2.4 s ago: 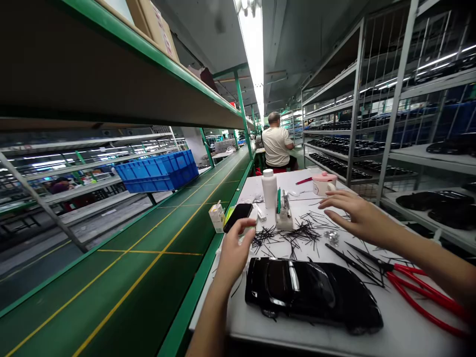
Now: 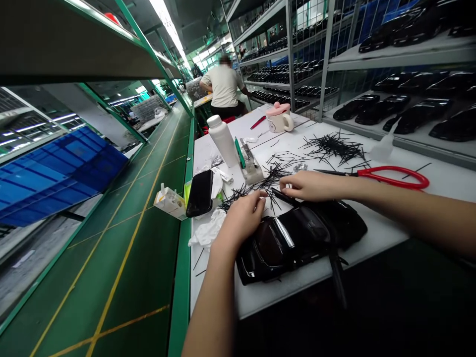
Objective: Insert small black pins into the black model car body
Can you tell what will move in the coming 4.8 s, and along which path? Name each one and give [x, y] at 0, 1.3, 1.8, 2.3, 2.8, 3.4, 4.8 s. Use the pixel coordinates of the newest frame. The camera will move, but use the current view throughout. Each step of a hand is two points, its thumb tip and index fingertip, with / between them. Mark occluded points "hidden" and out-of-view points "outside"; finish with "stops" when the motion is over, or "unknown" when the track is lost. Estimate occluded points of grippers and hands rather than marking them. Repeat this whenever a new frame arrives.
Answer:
black model car body: [301, 236] [305, 235] [297, 236] [302, 235] [295, 233] [290, 233] [310, 230]
black tweezers: [322, 187] [322, 187] [325, 184] [337, 207] [359, 247] [330, 230] [320, 245]

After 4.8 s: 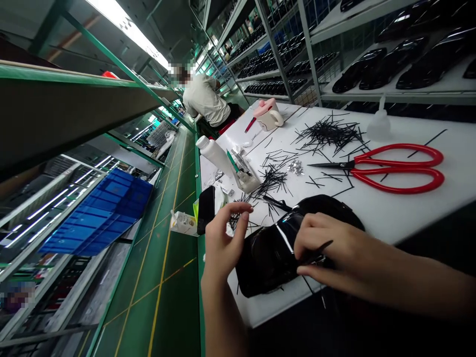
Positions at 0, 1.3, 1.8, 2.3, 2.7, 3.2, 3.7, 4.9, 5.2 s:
black model car body: [289, 245] [289, 245] [289, 245] [289, 245] [294, 242] [284, 248] [288, 250] [278, 251] [278, 251]
black tweezers: [315, 253] [323, 253] [330, 253] [334, 234] [336, 233] [327, 193] [304, 208] stops
right hand: [304, 263]/[301, 266] [304, 264]/[312, 270] [306, 265]/[312, 269] [306, 255]/[314, 258] [303, 255]/[311, 259] [337, 189]/[350, 188] [298, 173]/[299, 177] [303, 242]/[316, 243] [303, 243]/[318, 246]

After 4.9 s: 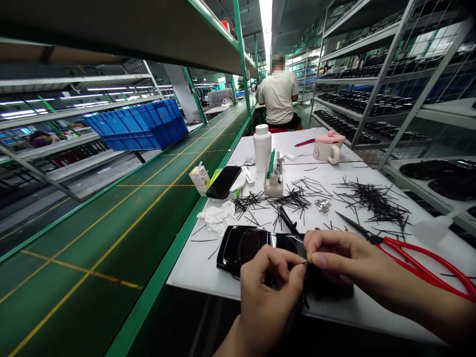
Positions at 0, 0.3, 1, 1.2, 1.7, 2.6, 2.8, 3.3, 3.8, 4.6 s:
tiny pin part: [308, 262] [308, 264] [308, 264] [308, 265] [308, 266] [307, 267] [308, 269] [305, 271] [309, 274] [306, 270]
left hand: [299, 266]/[285, 284] [302, 269]/[285, 290] [301, 270]/[283, 289] [301, 270]/[284, 289] [303, 271]/[285, 290] [303, 273]/[295, 288] [304, 273]/[298, 282] [300, 273]/[298, 282] [300, 280]/[303, 286] [296, 275]/[293, 284]
right hand: [309, 257]/[312, 267] [309, 257]/[314, 270] [307, 257]/[312, 268] [305, 257]/[310, 268] [307, 259]/[311, 271] [306, 262]/[313, 272] [306, 262]/[313, 274] [305, 270]/[311, 278] [313, 272]/[316, 284] [321, 269]/[314, 282]

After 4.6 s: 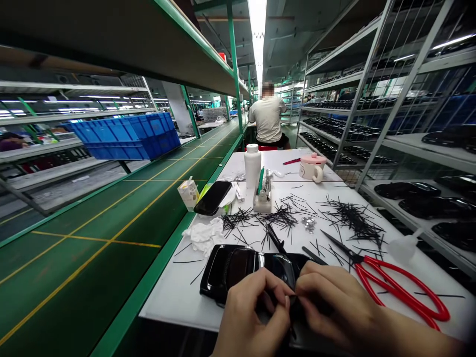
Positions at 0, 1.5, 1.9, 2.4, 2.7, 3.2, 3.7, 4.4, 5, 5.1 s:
black model car body: [268, 271] [265, 288] [267, 289] [257, 282] [253, 283] [251, 282] [253, 284] stops
left hand: [284, 301]/[281, 312] [251, 305]/[255, 283] [255, 299]/[257, 279] [251, 303]/[255, 298] [250, 306]/[251, 292] [245, 306]/[257, 292] [245, 302]/[248, 280] [256, 299]/[257, 281] [256, 303]/[259, 284] [255, 307]/[258, 288]
right hand: [308, 294]/[301, 309] [309, 299]/[311, 314] [310, 309]/[313, 321] [287, 302]/[261, 294] [274, 308]/[255, 300] [275, 316]/[267, 313] [286, 312]/[273, 321] [290, 322]/[276, 322] [297, 311]/[285, 325] [298, 313]/[284, 325]

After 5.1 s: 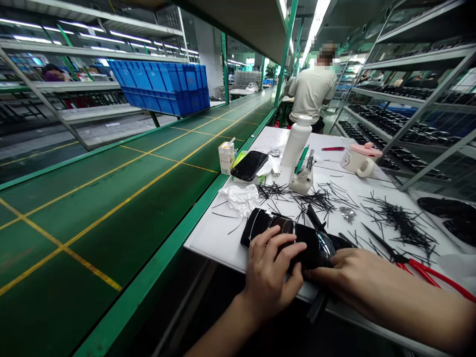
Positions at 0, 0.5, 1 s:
black model car body: [302, 245] [310, 247] [317, 247]
left hand: [293, 264]/[303, 250] [311, 275]/[316, 283] [308, 261]/[298, 274]
right hand: [331, 280]/[313, 286] [328, 273]/[317, 282] [335, 257]/[321, 268]

